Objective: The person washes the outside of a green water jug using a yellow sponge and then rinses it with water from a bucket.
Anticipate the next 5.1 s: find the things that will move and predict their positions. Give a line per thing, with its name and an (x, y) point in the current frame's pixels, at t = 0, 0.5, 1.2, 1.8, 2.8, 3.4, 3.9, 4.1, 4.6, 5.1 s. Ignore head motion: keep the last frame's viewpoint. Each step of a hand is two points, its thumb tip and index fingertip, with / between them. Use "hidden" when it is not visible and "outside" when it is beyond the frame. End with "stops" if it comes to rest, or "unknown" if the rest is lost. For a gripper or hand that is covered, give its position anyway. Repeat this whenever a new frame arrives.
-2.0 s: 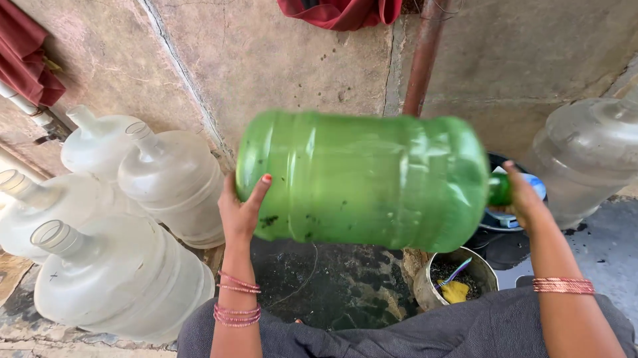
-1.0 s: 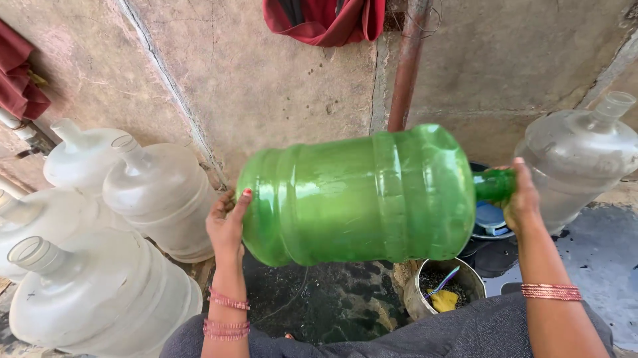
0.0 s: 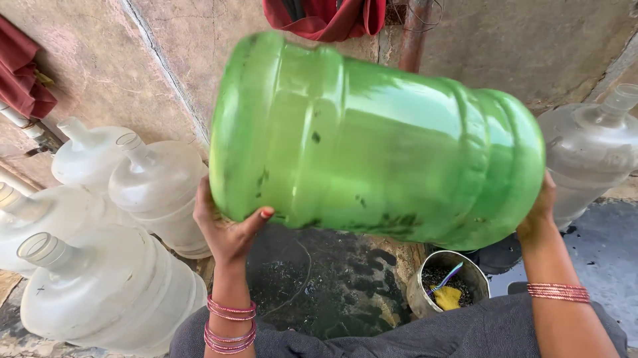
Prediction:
green plastic water jug: (374, 149) (348, 240) (357, 165) (355, 149) (338, 214) (358, 155) (346, 202) (350, 133) (344, 201) (347, 153)
left hand: (271, 205)/(225, 171) (275, 203)/(245, 218) (256, 193)/(228, 172) (227, 197)/(228, 170) (252, 202)/(236, 205) (243, 210)/(227, 170) (256, 204)/(244, 198) (221, 210)/(209, 164) (259, 197)/(236, 197) (179, 210)/(197, 169)
right hand: (533, 162)/(510, 156) (457, 214)/(457, 237) (509, 156)/(487, 162) (528, 156)/(515, 147) (464, 191)/(461, 215) (512, 155)/(488, 160) (479, 171)/(468, 183) (533, 152)/(518, 137) (478, 177)/(467, 194) (530, 159)/(512, 155)

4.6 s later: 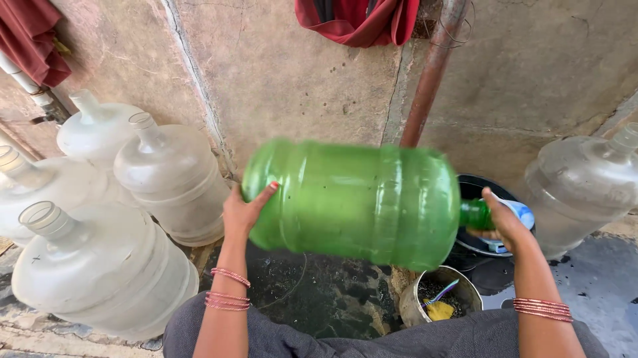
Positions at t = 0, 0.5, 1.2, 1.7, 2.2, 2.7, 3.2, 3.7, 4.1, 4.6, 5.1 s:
green plastic water jug: (354, 203) (367, 155) (354, 245) (371, 148) (352, 239) (378, 143) (373, 180) (366, 194) (379, 200) (350, 260) (395, 163)
left hand: (273, 190)/(248, 188) (204, 193)/(219, 155) (287, 206)/(257, 221) (217, 204)/(218, 160) (279, 198)/(250, 203) (230, 194)/(225, 148) (276, 192)/(252, 164) (259, 192)/(259, 183) (278, 196)/(234, 165) (283, 207)/(258, 204) (268, 238)/(236, 161)
right hand: (487, 193)/(474, 208) (543, 179)/(525, 174) (462, 219)/(462, 238) (571, 177)/(543, 164) (467, 215)/(464, 241) (566, 189)/(542, 178) (519, 202)/(496, 205) (529, 195)/(510, 194) (568, 191)/(543, 181) (466, 228)/(466, 259) (585, 196)/(553, 176)

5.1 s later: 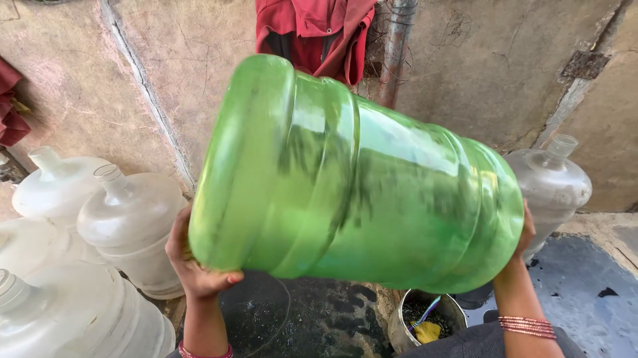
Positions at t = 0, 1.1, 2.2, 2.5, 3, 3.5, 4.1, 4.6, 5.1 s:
green plastic water jug: (354, 184) (317, 199) (328, 205) (332, 287) (330, 173) (336, 257) (367, 180) (338, 260) (339, 183)
left hand: (238, 267)/(202, 196) (202, 218)/(195, 202) (228, 231)/(202, 204) (263, 244)/(234, 260) (210, 236)/(171, 180) (261, 224)/(237, 236) (244, 257)/(211, 193) (263, 241)/(236, 253) (200, 233)/(203, 203)
right hand: (520, 198)/(492, 183) (482, 202)/(461, 200) (482, 198)/(463, 208) (428, 247)/(433, 267) (507, 195)/(492, 183) (446, 224)/(445, 243) (520, 191)/(497, 185) (449, 214)/(454, 248) (513, 188)/(494, 175)

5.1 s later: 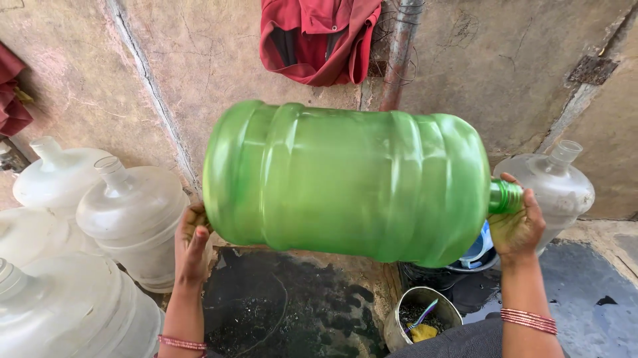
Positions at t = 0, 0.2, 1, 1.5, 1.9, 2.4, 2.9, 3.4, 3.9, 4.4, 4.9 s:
green plastic water jug: (348, 183) (347, 206) (350, 173) (347, 212) (344, 253) (350, 217) (335, 235) (342, 222) (336, 211) (374, 191) (342, 258)
left hand: (210, 227)/(212, 198) (253, 239)/(231, 208) (218, 233)/(209, 191) (260, 224)/(235, 211) (257, 231)/(236, 242) (252, 224)/(235, 210) (247, 232)/(223, 224) (255, 224)/(234, 216) (244, 222)/(224, 203) (265, 252)/(238, 198) (263, 235)/(238, 242)
right hand: (523, 193)/(503, 180) (494, 198)/(473, 200) (538, 201)/(514, 187) (489, 201)/(474, 205) (472, 206)/(479, 222) (527, 209)/(500, 217) (481, 209)/(471, 231) (488, 212)/(468, 219) (475, 209)/(457, 213) (526, 202)/(495, 196) (458, 221)/(455, 246)

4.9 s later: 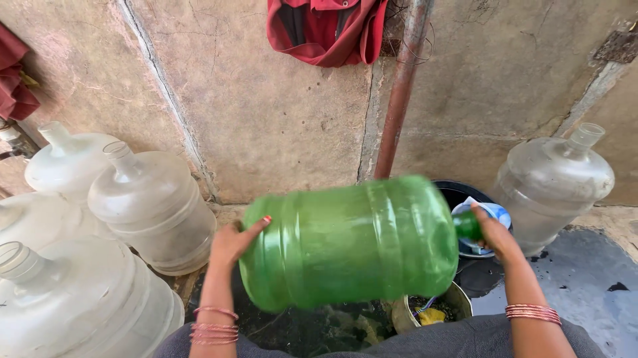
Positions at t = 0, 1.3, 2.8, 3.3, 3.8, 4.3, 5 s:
green plastic water jug: (350, 244) (341, 154) (337, 200) (341, 209) (360, 170) (344, 246) (340, 226)
left hand: (268, 221)/(244, 229) (204, 217)/(198, 175) (244, 201)/(227, 198) (251, 214)/(237, 197) (255, 219)/(227, 183) (266, 225)/(242, 233) (257, 209)/(236, 211)
right hand: (472, 203)/(467, 230) (518, 183)/(498, 171) (475, 186)/(459, 196) (472, 194)/(461, 200) (518, 187)/(494, 186) (463, 208)/(458, 230) (465, 199)/(451, 222)

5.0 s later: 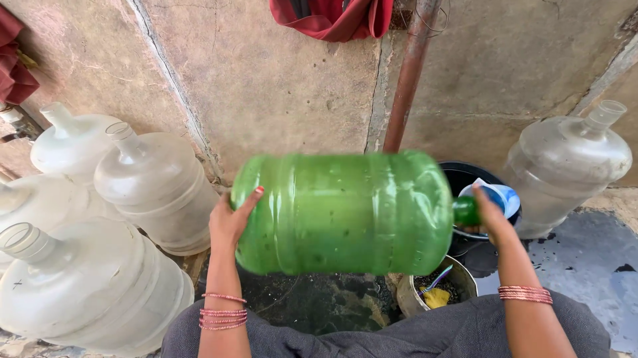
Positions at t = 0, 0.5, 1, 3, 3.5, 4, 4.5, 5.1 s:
green plastic water jug: (344, 213) (348, 158) (344, 177) (495, 160) (479, 162) (533, 148) (455, 101) (404, 104)
left hand: (259, 194)/(238, 195) (179, 189)/(217, 167) (241, 190)/(230, 174) unknown
right hand: (474, 186)/(458, 210) (513, 173)/(500, 165) (494, 179)/(470, 187) (464, 245)/(450, 235) (436, 267)/(439, 258) (438, 251)/(451, 238) (440, 249)/(442, 234) (397, 214)/(386, 206)

